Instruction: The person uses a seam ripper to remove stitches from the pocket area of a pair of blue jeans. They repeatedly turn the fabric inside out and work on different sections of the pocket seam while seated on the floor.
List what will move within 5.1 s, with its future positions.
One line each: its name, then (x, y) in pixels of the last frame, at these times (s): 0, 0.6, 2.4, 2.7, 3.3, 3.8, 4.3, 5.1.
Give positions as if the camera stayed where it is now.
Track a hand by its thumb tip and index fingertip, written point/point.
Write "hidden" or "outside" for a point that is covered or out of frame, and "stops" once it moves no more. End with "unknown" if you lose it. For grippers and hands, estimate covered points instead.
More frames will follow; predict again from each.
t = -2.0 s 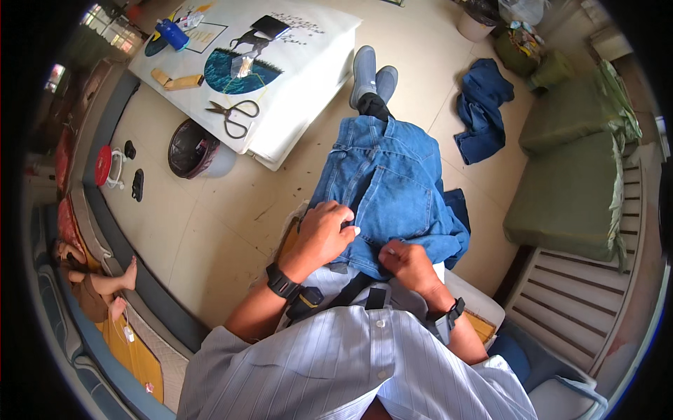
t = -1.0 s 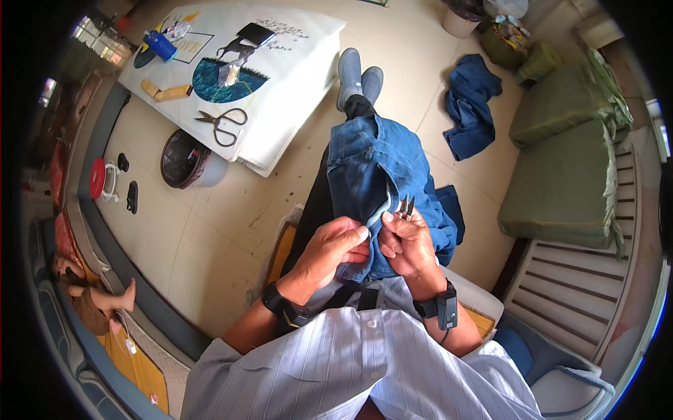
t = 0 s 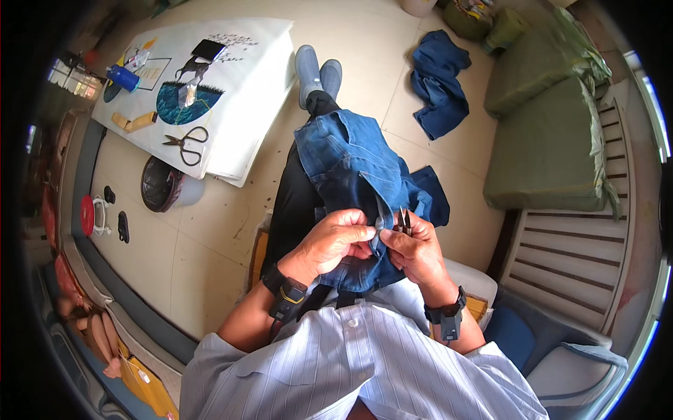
small black thread snips: (404, 223) (396, 218) (368, 212) (372, 211) (372, 246) (349, 238) (343, 235) (357, 236)
left hand: (370, 227)/(365, 232) (302, 226)/(301, 227) (332, 246)/(327, 229) (324, 243)/(321, 226) (317, 233)/(316, 217) (317, 234)/(318, 219) (317, 235)/(318, 220) (325, 237)/(320, 220)
right hand: (383, 231)/(392, 232) (375, 225)/(378, 224) (354, 223)/(363, 220) (356, 217)/(362, 224) (362, 259)/(359, 237) (344, 252)/(344, 231) (342, 248)/(342, 231) (354, 250)/(359, 231)

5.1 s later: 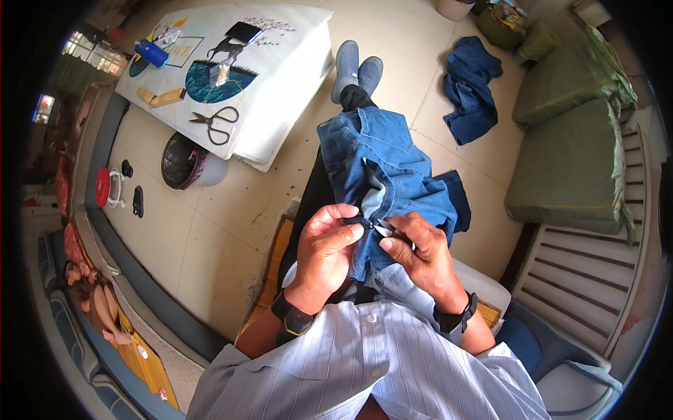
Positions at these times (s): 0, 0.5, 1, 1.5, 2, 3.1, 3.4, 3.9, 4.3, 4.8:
small black thread snips: (387, 231) (401, 242) (402, 245) (402, 245) (403, 246) (402, 253) (401, 251) stops
left hand: (355, 229)/(352, 211) (374, 239)/(369, 217) (374, 241)/(370, 221) (375, 242)/(372, 222) (376, 241)/(370, 220) (379, 238)/(372, 224) stops
right hand: (383, 244)/(390, 226) (399, 256)/(406, 238) (399, 259)/(406, 239) (398, 257)/(406, 240) (399, 258)/(406, 241) (398, 264)/(400, 254) (399, 263)/(401, 252) (399, 261)/(401, 251) stops

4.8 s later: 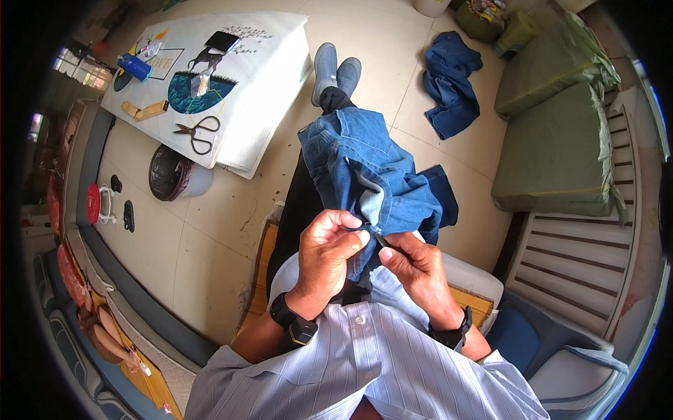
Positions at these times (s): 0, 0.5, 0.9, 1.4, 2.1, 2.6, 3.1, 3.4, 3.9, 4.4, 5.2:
blue denim jeans: (370, 181) (370, 180) (370, 180) (371, 181) (371, 181) (371, 181) (371, 182) (369, 181) (360, 183) stops
small black thread snips: (383, 241) (384, 239) (382, 239) (384, 242) (382, 243) (380, 241) (394, 242) (413, 212) (401, 204) (398, 194) (393, 179)
left hand: (363, 236)/(354, 223) (362, 236)/(353, 223) (361, 235)/(354, 223) (363, 234)/(354, 222) (364, 236)/(355, 224) (364, 238)/(356, 226) (362, 239)/(355, 226) (362, 240)/(356, 225) (343, 224)/(337, 219) (354, 203)/(349, 196) (349, 215)/(347, 204)
right hand: (381, 253)/(382, 245) (388, 250)/(382, 246) (381, 254)/(383, 248) (381, 255)/(388, 247) (381, 255)/(385, 246) (379, 252)/(382, 247) (401, 242)/(397, 238) (394, 218)/(398, 203) (383, 225)/(386, 202) (363, 201)/(379, 175) (382, 197)/(374, 181)

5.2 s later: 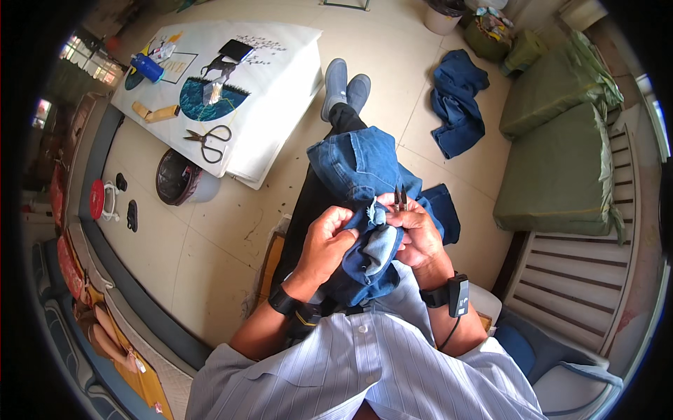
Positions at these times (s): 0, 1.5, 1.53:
small black thread snips: (401, 201) (406, 230) (408, 230)
right hand: (390, 218)/(382, 202) (382, 248)/(385, 233) (385, 247)/(388, 232)

